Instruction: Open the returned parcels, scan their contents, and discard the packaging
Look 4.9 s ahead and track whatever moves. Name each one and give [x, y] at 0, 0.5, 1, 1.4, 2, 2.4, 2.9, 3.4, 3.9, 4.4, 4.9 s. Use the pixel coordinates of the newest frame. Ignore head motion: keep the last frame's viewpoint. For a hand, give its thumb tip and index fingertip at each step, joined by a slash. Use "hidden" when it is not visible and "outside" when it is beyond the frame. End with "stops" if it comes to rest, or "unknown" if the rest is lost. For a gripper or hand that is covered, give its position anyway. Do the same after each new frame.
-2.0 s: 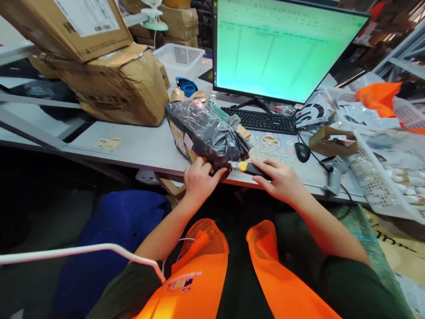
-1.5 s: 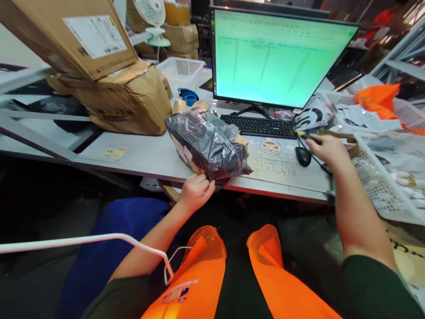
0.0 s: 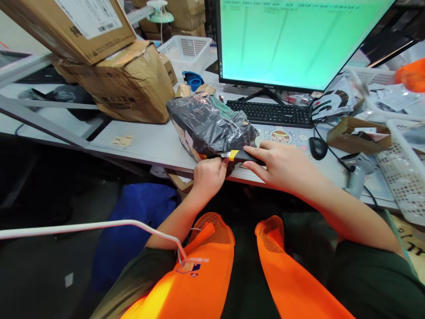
cardboard box in grey plastic wrap: [211, 128] [210, 135] [210, 131] [216, 134] [211, 132] [214, 135] [210, 135] [206, 134] [208, 134] [179, 144] [175, 142]
yellow and black utility knife: [242, 156] [295, 146] [291, 154] [291, 154] [291, 154] [286, 152] [252, 165] [256, 152] [252, 148] [284, 157] [195, 154]
left hand: [225, 159]/[219, 172] [219, 157]/[207, 165] [225, 137]/[217, 141] [191, 111]/[184, 116] [217, 143]/[213, 144] [212, 144]/[209, 149] [211, 147]/[204, 154] [211, 144]/[204, 152] [214, 140]/[207, 147] [134, 139]/[141, 142] [148, 132]/[153, 147]
right hand: [241, 164]/[240, 149] [291, 148]/[294, 142] [228, 159]/[234, 166] [224, 197]/[231, 200] [232, 162]/[227, 151] [280, 157]/[284, 146] [258, 172]/[252, 156] [258, 159]/[254, 146] [258, 154]/[254, 141] [279, 161]/[274, 149] [203, 157]/[198, 142]

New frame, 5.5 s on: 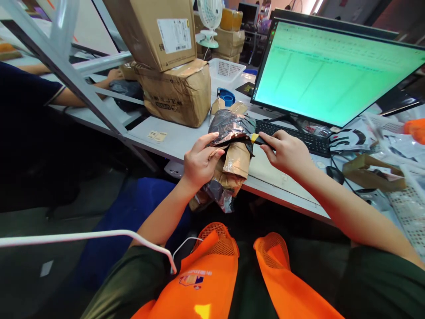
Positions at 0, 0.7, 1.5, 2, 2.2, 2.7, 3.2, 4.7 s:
cardboard box in grey plastic wrap: [231, 146] [219, 154] [218, 149] [218, 157] [218, 152] [219, 153] [218, 156] [222, 154]
yellow and black utility knife: [262, 140] [240, 138] [227, 143] [219, 146] [300, 126] [283, 164] [292, 167] [292, 167]
left hand: [223, 151]/[222, 153] [199, 125]/[199, 138] [190, 127]/[179, 130] [193, 150]/[188, 134] [193, 152]/[190, 135] [226, 142]/[224, 130] [233, 139]/[228, 136] [205, 143]/[222, 121]
right hand: [262, 145]/[259, 133] [239, 139]/[232, 138] unknown

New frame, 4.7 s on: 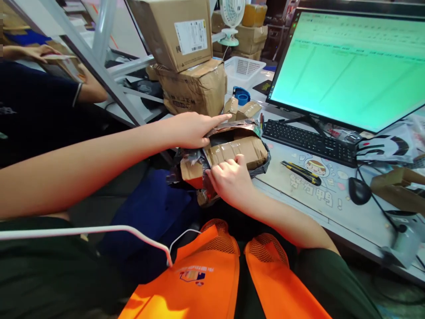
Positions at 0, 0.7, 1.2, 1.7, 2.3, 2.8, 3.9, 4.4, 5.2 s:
cardboard box in grey plastic wrap: [222, 154] [201, 146] [208, 137] [216, 135] [219, 133] [228, 140] [221, 134] [221, 138] [213, 140]
yellow and black utility knife: [302, 173] [302, 173] [302, 173] [302, 173] [302, 173] [299, 168] [254, 162] [266, 152] [271, 153]
left hand: [208, 142]/[227, 121] [203, 108]/[207, 110] [224, 98]/[227, 100] [241, 156]/[237, 145] [236, 149]/[236, 144] [233, 162]/[232, 136] [228, 160]/[225, 151] [224, 164]/[224, 159] [214, 169]/[194, 156]
right hand: [206, 169]/[216, 177] [217, 157]/[225, 141] [223, 149]/[230, 138] [244, 157]/[248, 157] [277, 161]/[277, 158] [297, 175]/[298, 166] [255, 170]/[250, 156] [271, 155]/[270, 143] [238, 135]/[241, 126]

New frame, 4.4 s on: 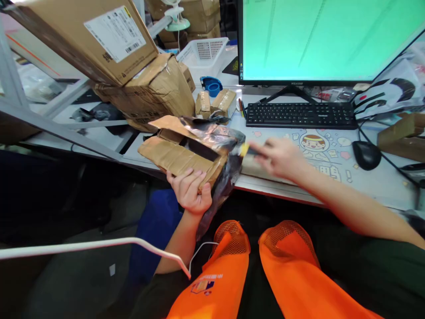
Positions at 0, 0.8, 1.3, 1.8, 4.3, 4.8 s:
cardboard box in grey plastic wrap: [193, 155] [183, 162] [192, 158] [191, 156] [198, 162] [208, 160]
yellow and black utility knife: [252, 151] [256, 157] [259, 163] [259, 163] hidden hidden
left hand: [207, 183]/[207, 174] [195, 197]/[170, 184] [171, 158]/[159, 143] [125, 123]/[135, 127] [156, 167]/[140, 133] [152, 138]/[130, 120]
right hand: [259, 151]/[255, 136] [212, 143]/[213, 129] [219, 116]/[223, 104] [230, 191]/[225, 185] unknown

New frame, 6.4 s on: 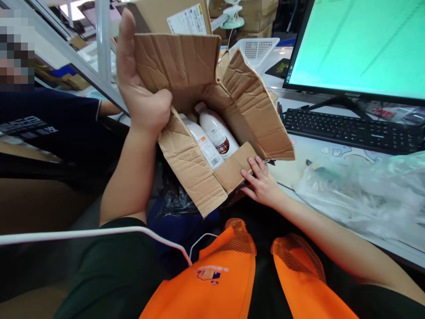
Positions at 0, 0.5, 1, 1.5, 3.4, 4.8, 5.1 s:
cardboard box in grey plastic wrap: [212, 128] [213, 131] [216, 142] [228, 146] hidden [232, 127] [239, 126]
white plastic bottle: [218, 133] [218, 133] [218, 133] [218, 133] hidden hidden [227, 138]
left hand: [166, 92]/[127, 23] [183, 116]/[138, 50] [184, 118]/[185, 98] [226, 130]/[219, 114] unknown
right hand: [241, 187]/[236, 172] [244, 196]/[239, 179] [243, 198]/[241, 184] [252, 203]/[246, 191] [195, 128]/[192, 120] [210, 111]/[208, 107] [200, 99]/[207, 91]

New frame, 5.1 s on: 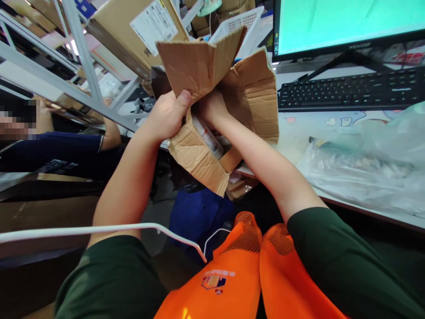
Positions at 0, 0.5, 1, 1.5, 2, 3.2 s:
cardboard box in grey plastic wrap: [216, 115] [207, 116] [212, 111] [204, 119] [208, 126] [208, 126]
clear plastic padding: [365, 161] [365, 161] [365, 161] [365, 161] [365, 161] [389, 159]
white plastic bottle: [218, 131] [221, 124] [253, 130] [371, 149] [351, 152] [322, 125]
left hand: [190, 92]/[201, 95] [172, 84]/[191, 94] [191, 79]/[194, 93] [185, 101]/[193, 103] unknown
right hand: [180, 96]/[187, 86] [216, 117]/[225, 94] [290, 105]/[281, 88] [410, 87]/[388, 85] [322, 108]/[336, 99] [407, 169]/[402, 172]

